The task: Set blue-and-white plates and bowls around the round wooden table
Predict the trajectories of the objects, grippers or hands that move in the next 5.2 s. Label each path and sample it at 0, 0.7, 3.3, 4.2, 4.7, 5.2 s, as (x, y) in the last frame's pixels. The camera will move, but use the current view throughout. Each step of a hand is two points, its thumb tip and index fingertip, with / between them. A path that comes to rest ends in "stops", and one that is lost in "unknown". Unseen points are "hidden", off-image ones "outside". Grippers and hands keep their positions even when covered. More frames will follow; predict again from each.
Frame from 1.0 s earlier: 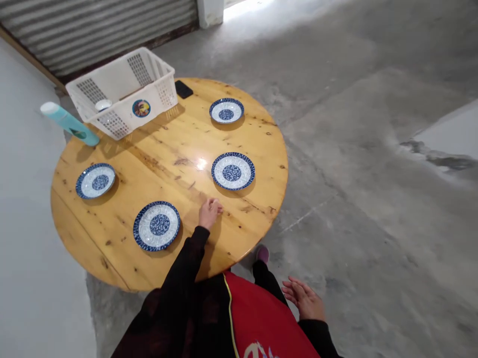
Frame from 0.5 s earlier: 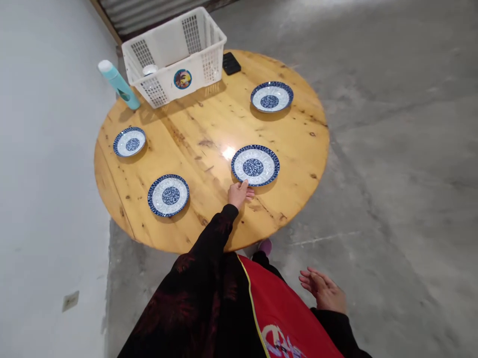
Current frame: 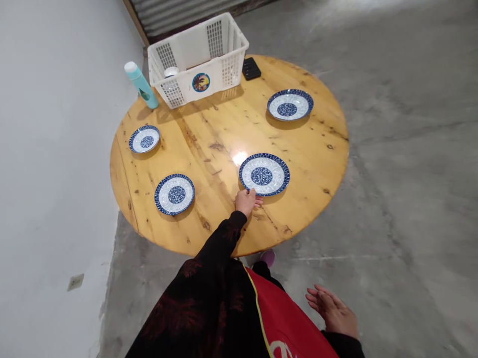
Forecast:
blue-and-white plate: (264, 175) (261, 172) (274, 159) stops
left hand: (254, 188)/(255, 196) (254, 184)/(254, 194) (254, 153)/(250, 157) (400, 61)/(396, 71) (354, 35)/(355, 38) (333, 25)/(334, 28)
right hand: (314, 288)/(315, 287) (318, 280)/(316, 279) (419, 176)/(413, 182) (428, 89)/(416, 101) unknown

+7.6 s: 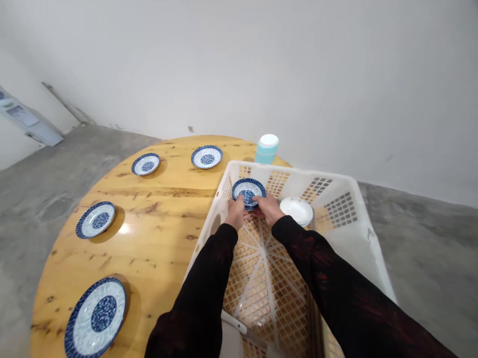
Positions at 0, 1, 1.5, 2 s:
blue-and-white bowl: (249, 192) outside outside outside
left hand: (244, 194)/(239, 198) outside outside outside

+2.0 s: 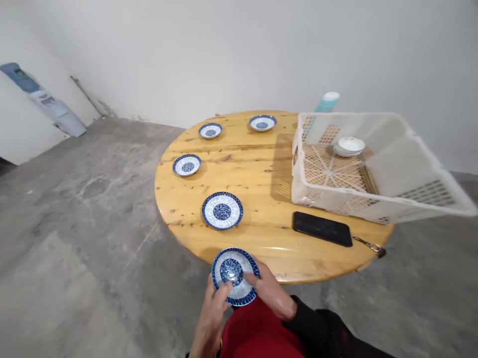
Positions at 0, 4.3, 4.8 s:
blue-and-white bowl: (235, 275) (228, 207) (228, 210)
left hand: (231, 280)/(225, 269) (215, 192)/(227, 192) (213, 193)/(224, 193)
right hand: (245, 275)/(235, 259) (232, 207)/(230, 214) (230, 209)/(234, 216)

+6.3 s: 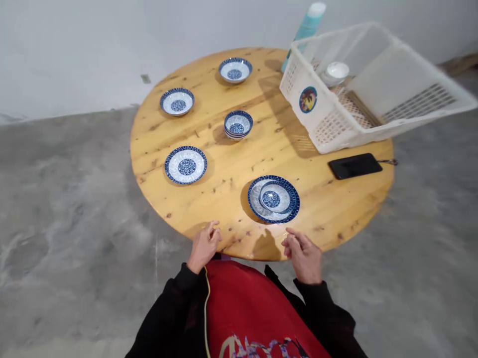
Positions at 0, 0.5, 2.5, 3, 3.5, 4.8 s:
blue-and-white bowl: (238, 123) (238, 123) (238, 123) (237, 123) (239, 117) (184, 164)
left hand: (217, 231)/(221, 225) (219, 271)/(221, 261) (167, 137)/(175, 140) (217, 118)/(223, 115) (220, 111)/(228, 107) (166, 156)/(180, 156)
right hand: (287, 235)/(284, 230) (245, 265)/(239, 258) unknown

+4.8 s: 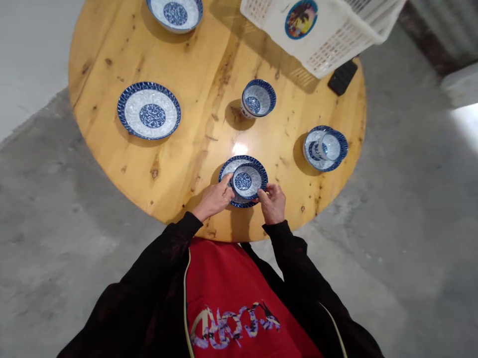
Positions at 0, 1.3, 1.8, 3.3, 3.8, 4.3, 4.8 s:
left hand: (229, 190)/(235, 176) (196, 203)/(202, 195) (183, 215)/(189, 206) (151, 244)/(159, 228) (62, 219)/(87, 207) (78, 178)/(103, 173) (88, 120)/(106, 129)
right hand: (257, 189)/(263, 188) (259, 191)/(261, 192) (218, 229)/(219, 226) (185, 233)/(182, 229) (124, 222)/(126, 217) (199, 155)/(201, 157) unknown

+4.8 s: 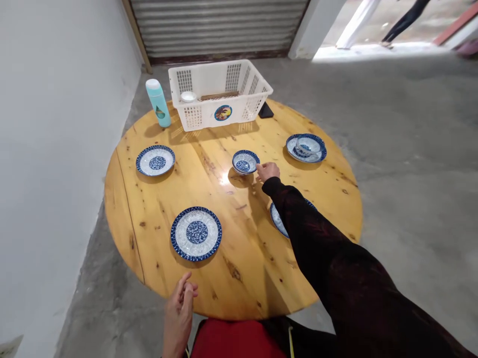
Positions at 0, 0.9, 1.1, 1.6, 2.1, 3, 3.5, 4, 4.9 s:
blue-and-white bowl: (248, 164) (246, 163) (246, 162) (245, 159) (224, 183) (199, 234) (203, 237) (199, 234) (199, 234)
left hand: (190, 283)/(189, 275) (214, 190)/(216, 184) (229, 174)/(227, 166) (237, 167)/(232, 157) (206, 192)/(211, 182) (169, 236)/(178, 231) (152, 247)/(160, 243) (143, 244)/(152, 240) (153, 269)/(162, 264)

